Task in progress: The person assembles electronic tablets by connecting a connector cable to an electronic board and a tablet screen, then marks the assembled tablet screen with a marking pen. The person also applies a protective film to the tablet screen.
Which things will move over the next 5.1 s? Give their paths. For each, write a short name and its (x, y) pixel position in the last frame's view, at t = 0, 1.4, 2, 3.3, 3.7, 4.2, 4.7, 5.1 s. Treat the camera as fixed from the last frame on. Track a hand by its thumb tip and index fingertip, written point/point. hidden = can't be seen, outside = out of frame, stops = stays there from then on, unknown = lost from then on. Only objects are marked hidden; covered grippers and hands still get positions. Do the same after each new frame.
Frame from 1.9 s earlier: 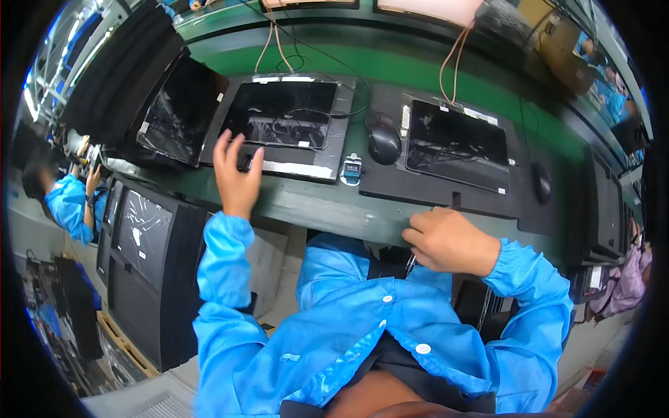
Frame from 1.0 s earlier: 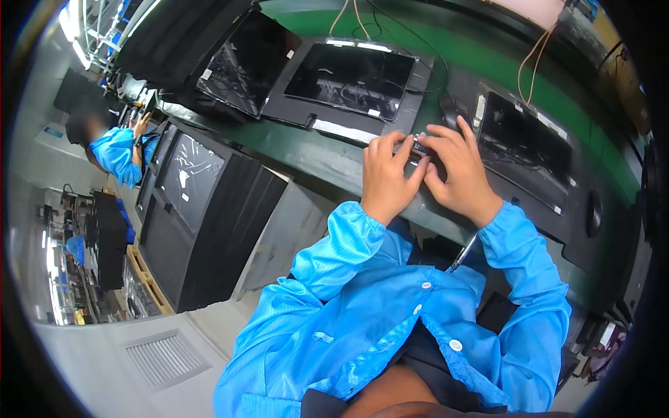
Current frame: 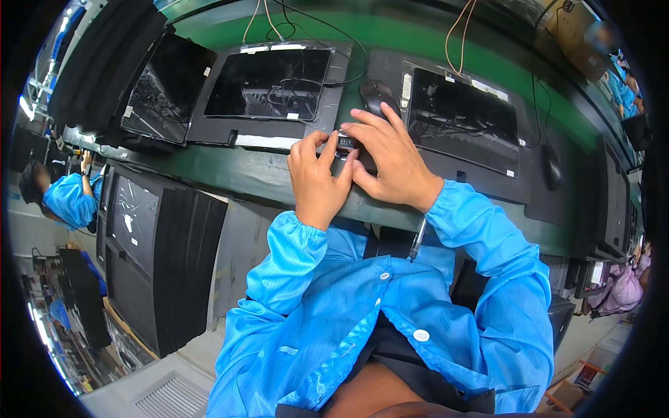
black marking pen: (417, 239) (417, 239) (417, 239) (134, 221) (135, 217) (356, 206) (371, 198) (383, 191)
black cable with white connector: (523, 142) (523, 142) (523, 142) (523, 142) (523, 142) (523, 142) (523, 144) (539, 139)
left hand: (351, 159)/(337, 136) (348, 163)/(336, 135) (358, 155)/(343, 134) (178, 267)/(154, 260) (179, 268)/(154, 261) (216, 279)/(206, 269) (461, 187)/(461, 147) (461, 157)/(475, 120)
right hand: (359, 165)/(350, 136) (355, 165)/(348, 134) (410, 174)/(401, 154) (134, 234)/(144, 232) (133, 227)/(136, 225) (383, 221)/(380, 206) (517, 156)/(519, 139) (527, 147)/(536, 139)

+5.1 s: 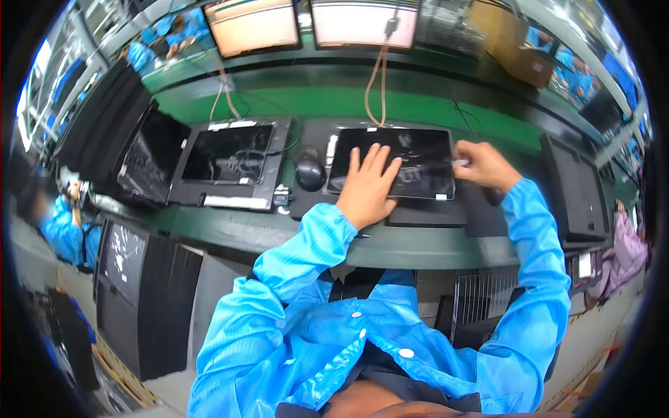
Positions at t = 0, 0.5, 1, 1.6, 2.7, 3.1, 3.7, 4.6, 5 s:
black marking pen: (316, 236) (328, 228) (264, 275) (269, 261) (337, 233) stops
black tablet with grey back: (392, 163) (193, 191) (187, 246) (185, 256) hidden hidden hidden hidden hidden
black tablet with grey back: hidden hidden hidden hidden (534, 349) (510, 353) (492, 299) (268, 220) (284, 202)
black cable with white connector: (460, 162) (443, 193) (443, 193) (443, 193) (443, 193) (443, 193) (443, 193) (442, 196) (362, 214)
left hand: (391, 198)/(397, 162) (182, 234)/(184, 210) (198, 269)/(191, 255) (189, 276)/(187, 266) (185, 264)/(181, 253) (361, 280)/(369, 275) (404, 330)/(425, 288) (250, 263)/(251, 235) (257, 241)/(265, 222)
right hand: (456, 173)/(464, 163) (353, 248)/(354, 238) (247, 283)/(244, 270) (248, 265)/(246, 263) (433, 259)/(443, 246) (522, 339)/(527, 345) (520, 262)/(520, 246) (450, 202)/(448, 183) (368, 224)/(364, 206)

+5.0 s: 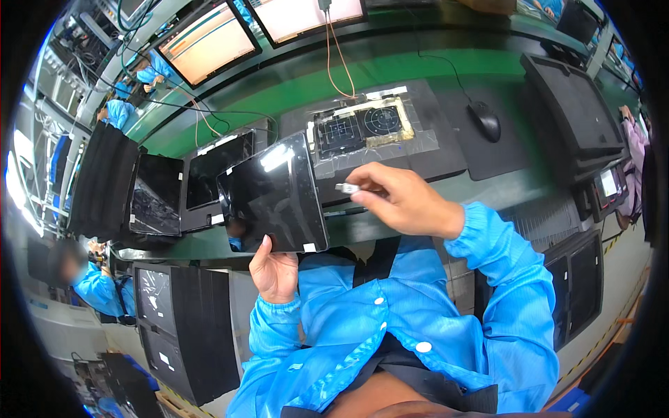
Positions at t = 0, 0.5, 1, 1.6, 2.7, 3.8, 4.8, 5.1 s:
black tablet with grey back: (274, 199) (275, 206) (308, 157) (374, 133) (370, 139) (376, 131) stops
stack of black foam trays: (178, 324) (178, 324) (178, 324) (178, 324) (178, 324) (177, 330) (156, 325) (147, 317)
black cable with white connector: (347, 188) (334, 202) (396, 152) (440, 117) stops
left hand: (263, 243)/(265, 223) (266, 247)/(265, 229) (316, 195)/(327, 178) (354, 191)/(323, 140) (356, 183)/(329, 151) (225, 341)/(235, 329) (208, 327)/(213, 317) (188, 322)/(198, 311)
right hand: (359, 197)/(350, 181) (347, 208)/(340, 194) (381, 161)/(369, 152) (426, 129)/(426, 133) (359, 107)/(361, 107) (278, 305)/(264, 295) (261, 324)/(241, 320) (262, 326)/(240, 319)

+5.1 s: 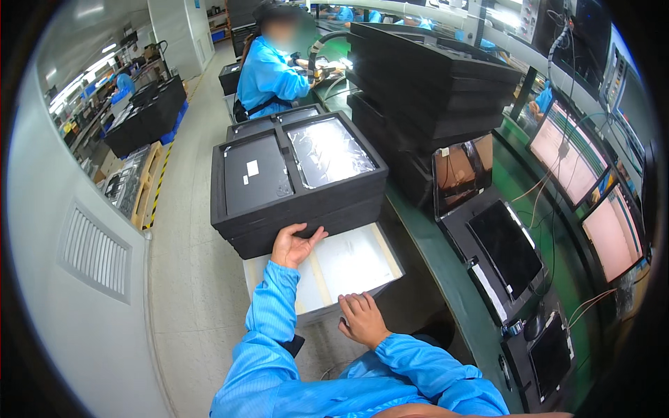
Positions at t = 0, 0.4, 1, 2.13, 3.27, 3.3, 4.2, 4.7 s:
black tablet with grey back: (505, 249) (505, 249) (505, 249) (505, 249) (505, 249) (505, 249) (459, 207) (339, 258)
black foam tray: hidden hidden hidden (470, 302) (369, 301) stops
left hand: (305, 228)/(317, 231) (323, 229)/(334, 234) (518, 347)/(495, 368) (321, 323)/(330, 295) (462, 337)/(478, 328) (472, 325)/(489, 314) (443, 239)/(439, 243) (316, 247)/(318, 242)
right hand: (343, 323)/(343, 300) (341, 332)/(339, 307) outside (438, 387)/(434, 377) (472, 380)/(478, 370) (494, 368)/(500, 360) (535, 307)/(544, 303) (519, 306)/(528, 298)

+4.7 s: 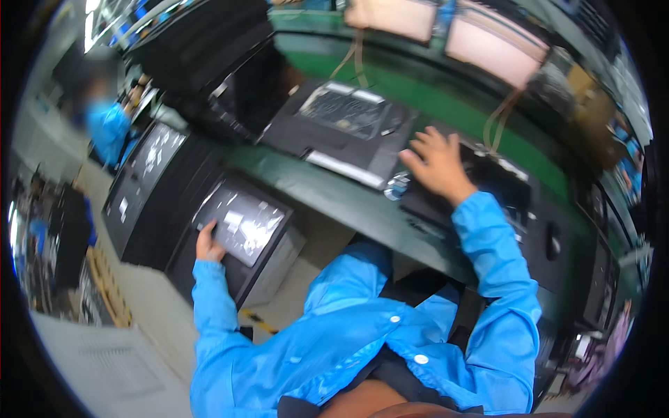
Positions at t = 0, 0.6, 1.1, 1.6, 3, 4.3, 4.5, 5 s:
black tablet with grey back: (238, 222) hidden hidden hidden (253, 208) stops
black tablet with grey back: hidden (587, 185) (587, 185) (599, 188) (608, 286) (316, 157) (320, 160) (337, 130)
black foam tray: (611, 216) (611, 216) (593, 193) (607, 207) (608, 270) stops
black cable with dark connector: (388, 132) (388, 132) (388, 132) (388, 132) (388, 132) (380, 154) (383, 159) hidden
left hand: (215, 226)/(216, 220) (252, 186)/(241, 176) (344, 191)/(347, 180) (359, 190)/(360, 184) (370, 199)/(375, 191) (300, 175)/(309, 164) (304, 177)/(313, 166) (329, 137)/(338, 133)
right hand: (405, 161)/(417, 148) (560, 213)/(559, 213) (583, 204)/(581, 210) (606, 210)/(603, 209) (622, 264)/(624, 265) (386, 166)/(387, 152) (387, 171)/(388, 161) (375, 170)/(393, 136)

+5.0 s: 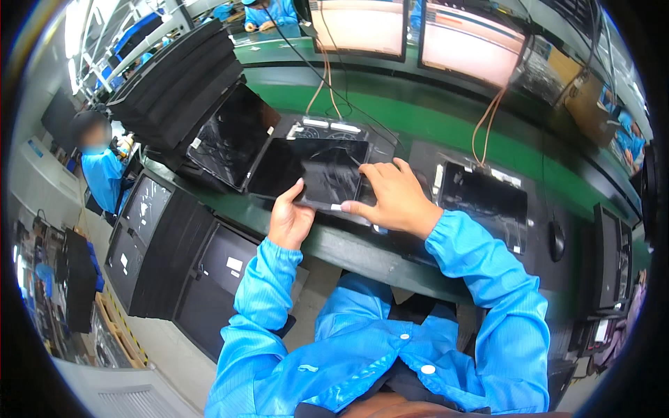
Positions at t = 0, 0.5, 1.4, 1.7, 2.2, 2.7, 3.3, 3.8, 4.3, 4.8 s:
black tablet with grey back: (308, 172) (325, 153) (312, 151) (310, 151) (309, 151) (328, 158) (327, 155) (327, 157) (335, 155) (335, 155)
black foam tray: (613, 259) (613, 259) (617, 264) (623, 264) (620, 267) (617, 274) stops
left hand: (300, 181)/(309, 175) (303, 189)/(295, 186) (274, 177)/(271, 145) (270, 176)/(267, 146) (269, 177)/(267, 145) (296, 188)/(286, 153) (302, 188)/(286, 152) (295, 191)/(281, 153) (302, 170)/(286, 145) (486, 266)/(486, 223)
right hand: (349, 212)/(364, 172) (356, 202)/(370, 174) (594, 286)/(603, 284) (600, 291)/(609, 287) (600, 289)/(608, 289) (502, 243)/(509, 229) (354, 202)/(355, 177) (392, 234)/(394, 209) (533, 231)/(538, 217) (526, 232)/(527, 226)

